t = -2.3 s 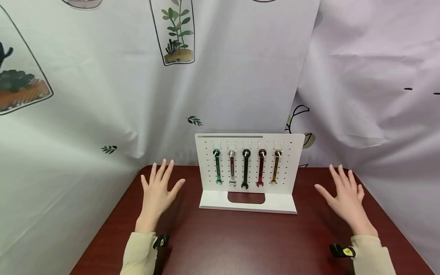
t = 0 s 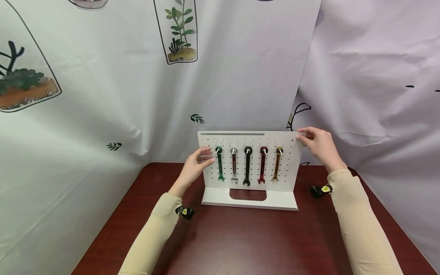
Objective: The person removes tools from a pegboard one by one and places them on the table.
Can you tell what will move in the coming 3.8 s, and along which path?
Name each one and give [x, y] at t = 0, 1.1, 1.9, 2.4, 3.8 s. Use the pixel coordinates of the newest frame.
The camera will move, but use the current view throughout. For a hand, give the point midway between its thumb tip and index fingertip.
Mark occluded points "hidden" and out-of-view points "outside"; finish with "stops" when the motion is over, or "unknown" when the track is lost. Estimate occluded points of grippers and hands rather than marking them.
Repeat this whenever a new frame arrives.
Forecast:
green wrench: [220, 164] [223, 165] [220, 168] [219, 170] [199, 173]
left hand: [209, 155] [219, 161] [217, 162] [216, 164] [196, 166]

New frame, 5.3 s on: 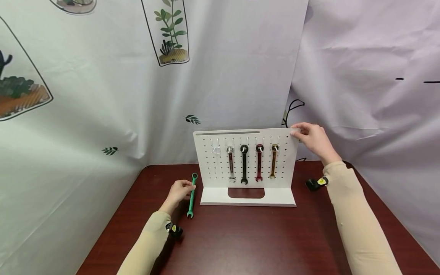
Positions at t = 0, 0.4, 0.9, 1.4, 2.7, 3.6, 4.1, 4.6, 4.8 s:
left hand: [190, 189] [190, 192] [189, 196] [190, 196] [189, 197] [190, 190] [201, 181] [212, 171] [215, 169]

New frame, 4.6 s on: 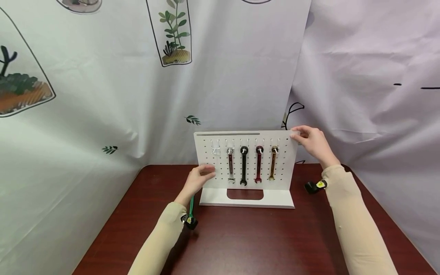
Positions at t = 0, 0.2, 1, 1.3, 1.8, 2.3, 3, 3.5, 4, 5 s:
silver wrench: [230, 166] [230, 166] [232, 165] [233, 165] [233, 166] [233, 167] [232, 167] [232, 169] [229, 170] [194, 166]
left hand: [212, 172] [215, 170] [228, 166] [230, 166] [231, 163] [230, 161] [230, 161] [229, 164] [226, 164] [189, 160]

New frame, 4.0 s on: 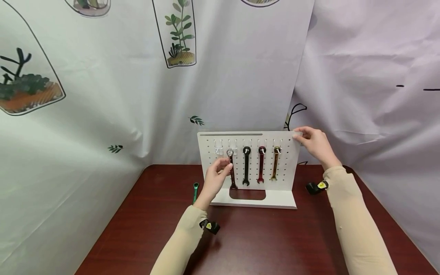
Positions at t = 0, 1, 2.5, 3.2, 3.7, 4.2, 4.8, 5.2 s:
silver wrench: [232, 170] [197, 165] [184, 182] [182, 190] [184, 195] [186, 196] stops
left hand: [229, 164] [192, 160] [180, 173] [178, 180] [182, 186] [184, 188] stops

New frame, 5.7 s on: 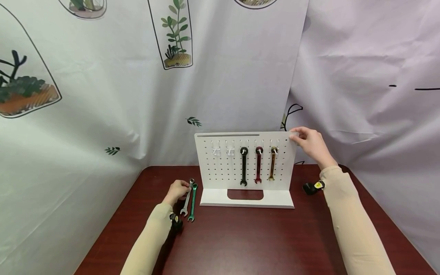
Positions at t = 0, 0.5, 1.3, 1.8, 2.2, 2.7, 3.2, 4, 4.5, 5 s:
left hand: [185, 190] [185, 190] [185, 190] [185, 190] [185, 190] [185, 192] [187, 186] [210, 174] [224, 169] [233, 166]

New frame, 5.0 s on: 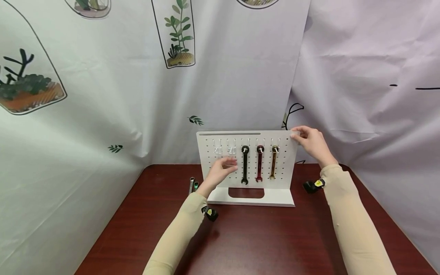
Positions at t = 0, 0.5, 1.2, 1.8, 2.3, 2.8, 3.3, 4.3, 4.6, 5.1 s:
black wrench: [245, 165] [245, 165] [245, 167] [244, 170] [244, 170] [243, 171] [243, 170] [243, 171] [243, 171] [241, 175]
left hand: [235, 164] [243, 159] [244, 160] [244, 162] [243, 164] [242, 166] [242, 165] [242, 164] [242, 165] [241, 170]

